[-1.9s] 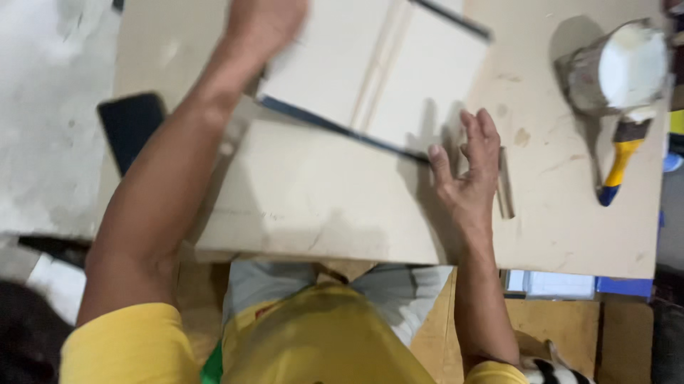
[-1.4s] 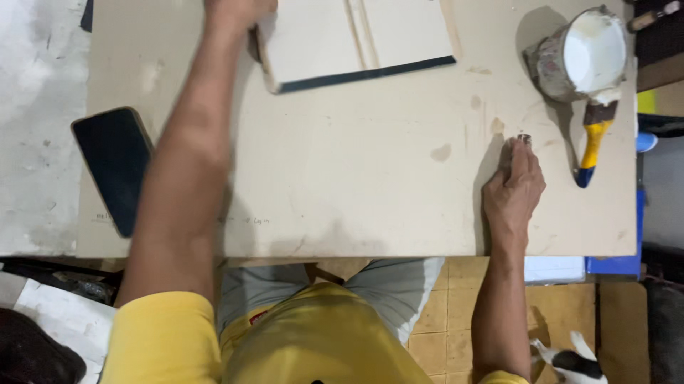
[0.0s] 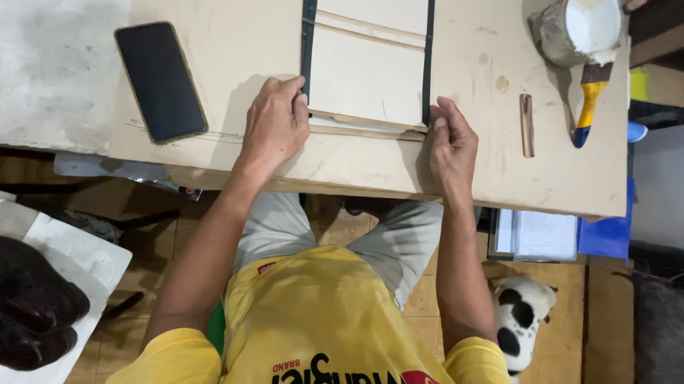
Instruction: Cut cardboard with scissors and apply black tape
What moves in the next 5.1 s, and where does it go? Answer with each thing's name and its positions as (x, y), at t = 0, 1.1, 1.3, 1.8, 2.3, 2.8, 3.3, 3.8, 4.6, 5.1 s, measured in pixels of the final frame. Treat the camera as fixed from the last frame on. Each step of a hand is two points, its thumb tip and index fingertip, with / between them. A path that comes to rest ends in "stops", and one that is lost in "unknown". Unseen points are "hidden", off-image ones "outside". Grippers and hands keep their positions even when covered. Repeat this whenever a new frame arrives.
cardboard book cover with black edges: (369, 37) (366, 38) (364, 37) (358, 38) (369, 63) (357, 58) (359, 61) (357, 62) (363, 76) (381, 85)
cardboard book cover with black edges: (363, 128) (353, 134) (353, 134) (353, 134) (354, 142) (354, 150) hidden hidden hidden hidden
black smartphone: (161, 82) (161, 51) (81, 22) (58, 67) stops
left hand: (295, 98)/(300, 81) (193, 71)/(103, 13) (122, 48)/outside (309, 101)/(290, 54) (297, 122)/(302, 92) (285, 126)/(288, 99) (296, 130)/(292, 102) (298, 126)/(294, 102) (298, 138)/(298, 119) (311, 154)/(304, 123)
right hand: (444, 121)/(441, 98) (433, 123)/(438, 107) (431, 123)/(437, 107) (431, 117)/(435, 107) (435, 145)/(443, 134) (439, 136)/(437, 120) (437, 136)/(437, 119) (437, 135)/(436, 119) (436, 152)/(440, 139) (442, 166)/(448, 156)

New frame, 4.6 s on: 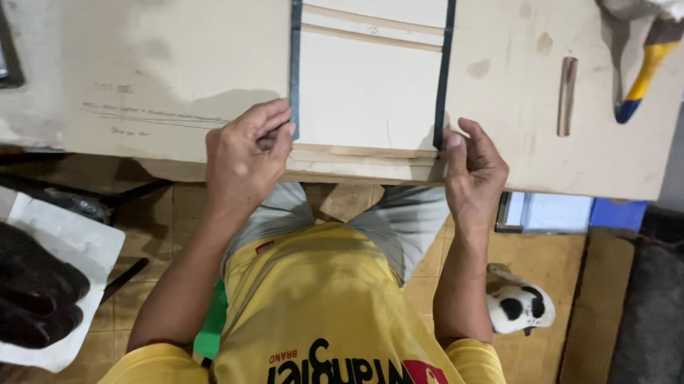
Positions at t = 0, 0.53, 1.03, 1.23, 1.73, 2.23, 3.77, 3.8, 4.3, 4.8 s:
cardboard book cover with black edges: (371, 43) (394, 56) (375, 68) (375, 66) (376, 63) (376, 70) (372, 66) (373, 64) (371, 62) (367, 58)
yellow and blue handled paintbrush: (648, 68) (648, 68) (651, 65) (657, 76) (537, 184) (489, 159) (382, 222) (394, 213) (400, 211) (384, 200)
left hand: (292, 126)/(290, 101) (308, 147)/(298, 108) (361, 180)/(363, 161) (362, 178)/(363, 162) (352, 178)/(362, 150) (288, 147)/(297, 114) (330, 149)/(317, 123) (327, 149)/(317, 123) (321, 126)/(319, 114) (320, 122)/(316, 125)
right hand: (456, 137)/(462, 120) (463, 155)/(469, 140) (660, 59)/(647, 54) (658, 47)/(653, 51) (526, 169)/(541, 154) (500, 143)/(488, 143) (371, 229)/(370, 221) (377, 220)/(384, 208) (401, 206)/(410, 203) (388, 197)/(395, 193)

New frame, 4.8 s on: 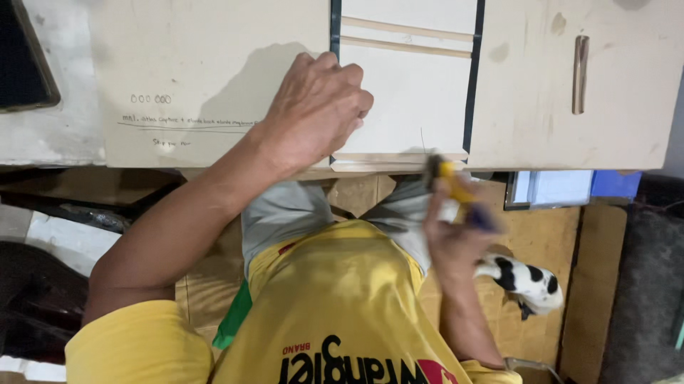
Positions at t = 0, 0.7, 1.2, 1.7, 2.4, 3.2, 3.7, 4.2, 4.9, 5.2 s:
cardboard book cover with black edges: (406, 48) (408, 44) (414, 48) (410, 48) (416, 50) (438, 45) (432, 43) (424, 38) (399, 33) (405, 33)
cardboard book cover with black edges: hidden hidden hidden hidden hidden hidden hidden (414, 164) (404, 147) (412, 153)
yellow and blue handled paintbrush: (455, 189) (349, 195) (372, 229) (506, 179) (529, 192) (587, 129) (669, 36) stops
left hand: (359, 115)/(355, 119) (358, 110)/(354, 119) (363, 111)/(356, 118) (362, 116)/(353, 113) (363, 115)/(352, 112) (352, 120)/(354, 90) (346, 132)/(341, 95) (364, 124)/(348, 78) (329, 81)/(318, 33) (319, 66)/(322, 35)
right hand: (436, 185)/(444, 181) (346, 193)/(353, 184) (356, 220)/(356, 223) (485, 174)/(498, 168) (502, 183)/(516, 179) (571, 124)/(604, 100) (598, 36)/(593, 37) (507, 109)/(498, 93) (446, 137)/(442, 128) (474, 113)/(466, 109)

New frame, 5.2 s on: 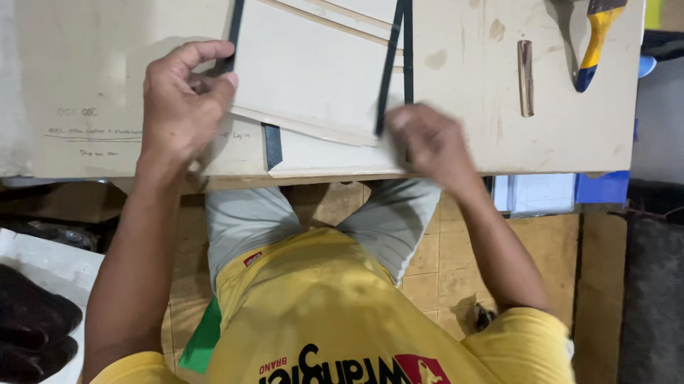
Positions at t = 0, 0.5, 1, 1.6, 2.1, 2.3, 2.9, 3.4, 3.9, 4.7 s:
cardboard book cover with black edges: (318, 43) (357, 25) (357, 29) (339, 55) (358, 121) (349, 140) (349, 12) (345, 8) stops
small brown comb: (526, 78) (526, 78) (526, 78) (526, 78) (526, 78) (526, 78) (525, 68) (436, 119) (416, 94) (372, 102)
left hand: (235, 78)/(234, 49) (287, 127)/(291, 122) (282, 127)/(279, 138) (285, 98)/(280, 87) (271, 147)/(263, 160) (278, 172)/(269, 164) (321, 91)/(303, 9) (361, 103)/(365, 55) (354, 101)/(363, 57) (320, 63)/(360, 32)
right hand: (398, 117)/(395, 114) (422, 72)/(434, 48) (420, 73)/(431, 50) (403, 116)/(414, 106) (429, 153)/(434, 129) (416, 155)/(426, 146) (530, 75)/(545, 63) (445, 145)/(442, 112) (417, 101)/(418, 106) (372, 120)/(390, 126)

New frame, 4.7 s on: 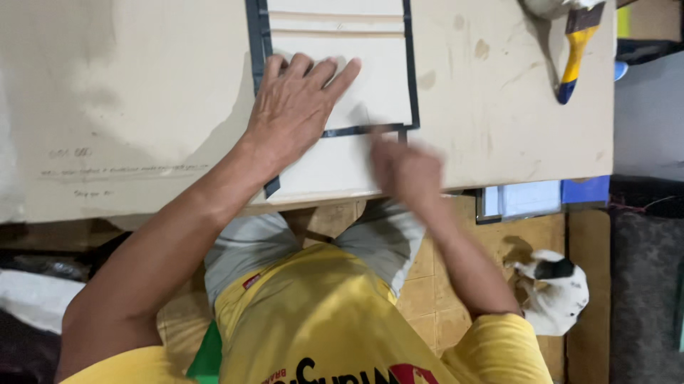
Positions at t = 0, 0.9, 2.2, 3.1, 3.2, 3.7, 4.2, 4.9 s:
small brown comb: (369, 126) (295, 152) (397, 117) (424, 135) (382, 136) (302, 126) (455, 122) (457, 131)
left hand: (317, 91)/(356, 61) (282, 143)/(289, 90) (282, 140)/(288, 90) (276, 142)/(287, 89) (275, 142)/(285, 90) (275, 143)/(286, 88) (268, 129)/(284, 93) (282, 145)/(284, 99)
right hand: (369, 144)/(388, 148) (324, 167)/(319, 158) (393, 140)/(393, 114) (422, 151)/(414, 145) (382, 156)/(380, 136) (312, 150)/(308, 126) (456, 127)/(460, 108) (415, 126)/(410, 136)

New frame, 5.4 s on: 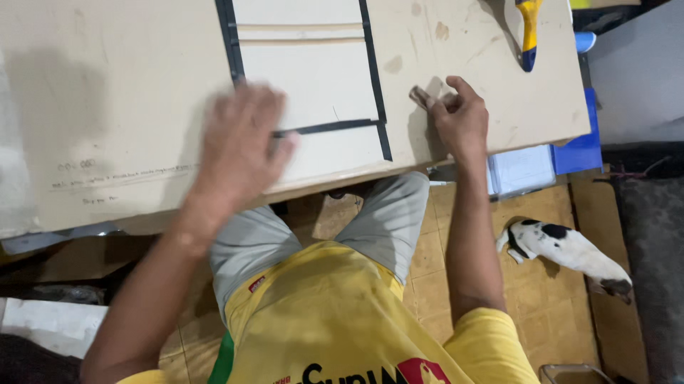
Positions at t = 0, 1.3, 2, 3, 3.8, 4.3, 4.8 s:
cardboard book cover with black edges: (303, 41) (302, 42) (178, 55) (109, 106) stops
cardboard book cover with black edges: (333, 151) (333, 151) (333, 151) (304, 80) (318, 79) (312, 83) (309, 85)
small brown comb: (425, 101) (410, 103) (380, 95) (436, 94) stops
left hand: (295, 135)/(281, 101) (262, 160)/(258, 129) (97, 107)/(63, 78) (257, 124)/(229, 83) (262, 127)/(248, 88) (272, 169)/(274, 172) (270, 180)/(264, 186)
right hand: (434, 101)/(447, 82) (413, 109)/(411, 96) (381, 108)/(380, 90) (382, 137)/(381, 127) (399, 146)/(390, 148) (393, 128)/(391, 120) (392, 127)/(391, 120)

